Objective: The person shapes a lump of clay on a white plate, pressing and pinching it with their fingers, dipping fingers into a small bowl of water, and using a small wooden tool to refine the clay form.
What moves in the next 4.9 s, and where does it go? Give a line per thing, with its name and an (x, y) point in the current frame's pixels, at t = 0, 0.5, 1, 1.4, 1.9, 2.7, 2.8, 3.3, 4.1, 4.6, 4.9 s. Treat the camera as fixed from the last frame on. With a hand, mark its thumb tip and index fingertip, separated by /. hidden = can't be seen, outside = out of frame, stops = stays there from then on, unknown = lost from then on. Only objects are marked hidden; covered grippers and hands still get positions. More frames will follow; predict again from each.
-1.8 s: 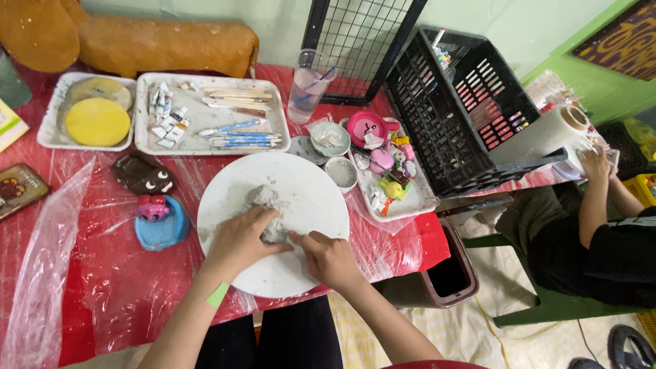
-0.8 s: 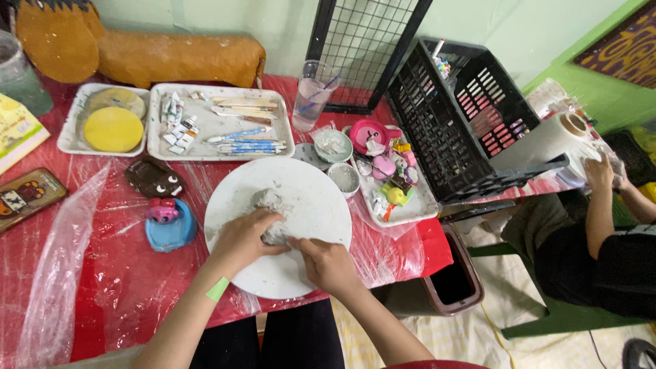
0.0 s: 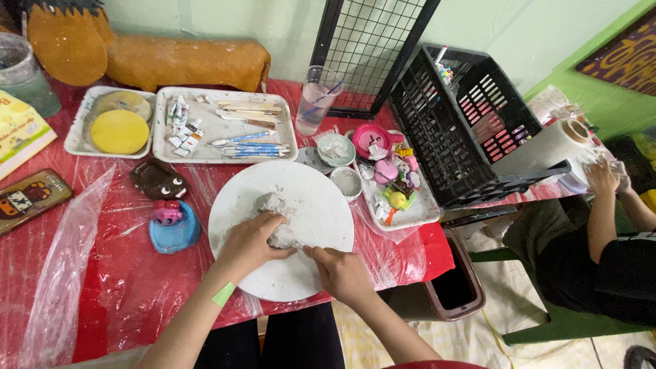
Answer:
small hollowed grey clay piece: (284, 237) (282, 236) (283, 237) (286, 237) (279, 242) (277, 238) (277, 241) (272, 245) (266, 246) (270, 244) (274, 245)
wooden-handled wire loop tool: (304, 248) (302, 245) (302, 249) (299, 240) (302, 248) (298, 243) (301, 242) (293, 253) (287, 253) (290, 254) (293, 255)
left hand: (292, 253)/(282, 222) (290, 252)/(283, 221) (290, 254)/(281, 214) (294, 250)/(286, 216) (290, 256)/(285, 228) (292, 253)/(276, 220) (288, 261)/(280, 224) (282, 247)/(271, 227) (276, 253)/(266, 230) (277, 252)/(269, 229) (280, 252)/(272, 229)
right hand: (316, 259)/(306, 248) (312, 258)/(301, 246) (314, 260)/(303, 250) (309, 251)/(301, 243) (312, 258)/(304, 251) (305, 251)/(300, 245) (312, 252)/(306, 244) (303, 266)/(295, 256) (296, 265)/(293, 256) (297, 263)/(290, 254) (297, 263)/(295, 259)

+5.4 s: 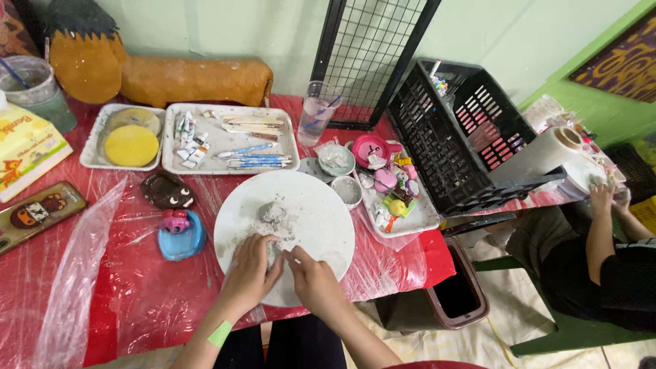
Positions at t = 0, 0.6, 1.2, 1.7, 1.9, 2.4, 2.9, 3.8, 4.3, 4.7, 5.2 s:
small hollowed grey clay piece: (274, 252) (276, 251) (268, 251) (266, 254) (268, 254) (271, 256) (273, 254) (276, 255) (275, 257) (276, 260) (261, 240)
wooden-handled wire loop tool: (288, 254) (293, 261) (309, 270) (307, 281) (310, 278) (289, 271) (291, 265) (293, 263) (288, 259) (281, 251) (321, 264)
left hand: (281, 259)/(274, 236) (278, 261)/(276, 235) (276, 262)/(276, 244) (274, 269)/(265, 240) (279, 262)/(267, 235) (268, 243)/(271, 239) (270, 232)/(267, 241) (271, 233)/(270, 242) (271, 236)/(272, 237) (273, 239)/(271, 236) (269, 234)/(266, 232)
right hand: (294, 264)/(291, 256) (299, 269)/(295, 263) (316, 280)/(308, 267) (310, 288)/(304, 274) (313, 291)/(307, 267) (305, 284)/(292, 271) (306, 278)/(293, 264) (305, 274)/(294, 262) (299, 272)/(291, 265) (288, 264)/(283, 256) (324, 270)/(324, 270)

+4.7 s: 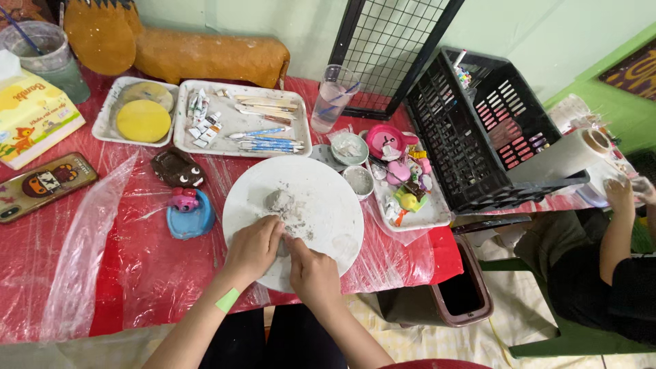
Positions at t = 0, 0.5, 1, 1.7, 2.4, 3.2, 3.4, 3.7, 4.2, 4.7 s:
small hollowed grey clay piece: (282, 246) (267, 225) (245, 218) (264, 195) (230, 220) (294, 254) (298, 259) (289, 257) stops
wooden-handled wire loop tool: (287, 238) (326, 253) (319, 243) (332, 256) (289, 288) (329, 259) (330, 266) (322, 282) (320, 273) (319, 273)
left hand: (279, 225)/(278, 222) (276, 220)/(273, 218) (232, 211)/(246, 210) (250, 192)/(266, 192) (212, 215)/(229, 216) (301, 271)/(293, 242) (307, 278)/(301, 238) (304, 275)/(294, 239) stops
right hand: (294, 251)/(288, 243) (329, 259)/(328, 260) (324, 222)/(310, 231) (339, 238)/(331, 252) (283, 262)/(258, 267) (331, 267)/(331, 255) (333, 274)/(332, 260) (329, 294)/(325, 278) (327, 279)/(321, 272) (327, 282)/(321, 277)

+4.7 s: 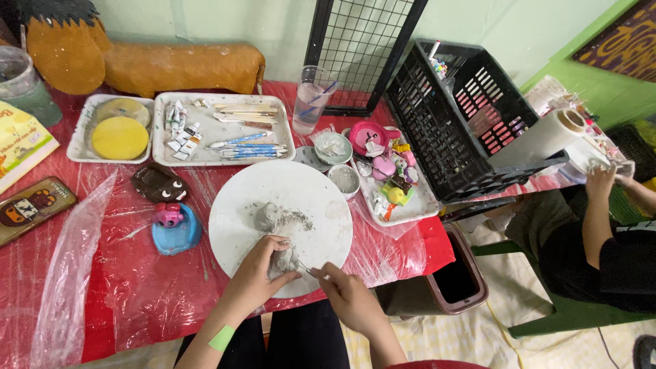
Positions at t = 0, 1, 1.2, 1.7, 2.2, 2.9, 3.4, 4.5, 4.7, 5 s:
small hollowed grey clay piece: (285, 258) (278, 252) (254, 253) (279, 251) (282, 253) (283, 250) (280, 251) (275, 246) stops
wooden-handled wire loop tool: (315, 274) (311, 267) (303, 270) (316, 272) (313, 274) (308, 257) (307, 261) (299, 257) stops
left hand: (298, 274)/(284, 246) (285, 267)/(283, 234) (275, 260)/(274, 230) (293, 265)/(281, 232) (294, 262)/(279, 228) (293, 257)/(279, 232) (289, 259)/(277, 232) (283, 254)/(273, 229) stops
right hand: (323, 282)/(317, 277) (312, 274)/(309, 264) (308, 279)/(299, 260) (321, 277)/(316, 262) (323, 289)/(315, 272) (317, 265)/(309, 253) (311, 264)/(303, 256) (304, 262)/(302, 256) (302, 264)/(299, 259) (300, 265)/(297, 260)

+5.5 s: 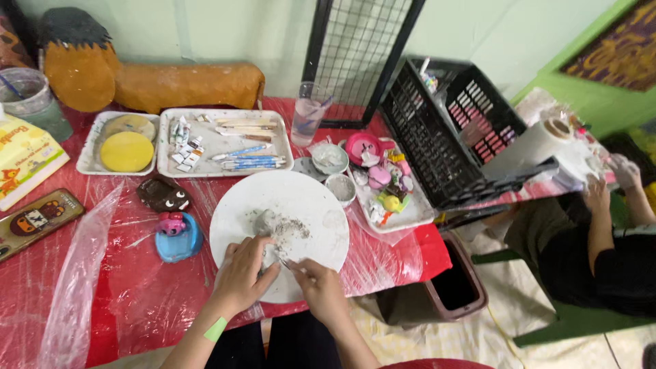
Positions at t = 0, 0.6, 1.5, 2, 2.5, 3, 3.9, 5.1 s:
wooden-handled wire loop tool: (294, 266) (293, 269) (292, 269) (292, 269) (290, 265) (293, 269) (279, 265) (297, 271)
right hand: (297, 271)/(292, 264) (302, 273)/(294, 269) (296, 273)/(290, 266) (300, 277)/(297, 270) (303, 280)/(294, 269) (303, 279)/(297, 269) (290, 282)/(280, 266) (306, 282)/(298, 269)

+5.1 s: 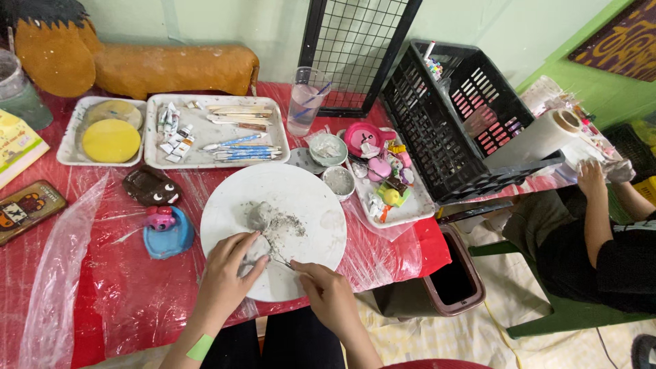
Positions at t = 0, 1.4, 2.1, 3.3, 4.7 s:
small hollowed grey clay piece: (255, 252) (256, 243) (260, 250) (254, 255) (271, 266)
wooden-handled wire loop tool: (293, 266) (274, 270) (273, 260) (315, 258) (296, 272)
left hand: (268, 261)/(257, 232) (240, 231)/(257, 222) (237, 234)/(257, 237) (263, 251)/(252, 232) (284, 268)/(271, 241)
right hand: (303, 277)/(295, 264) (288, 289)/(279, 271) (288, 280)/(277, 260) (317, 271)/(316, 254) (306, 282)/(299, 277)

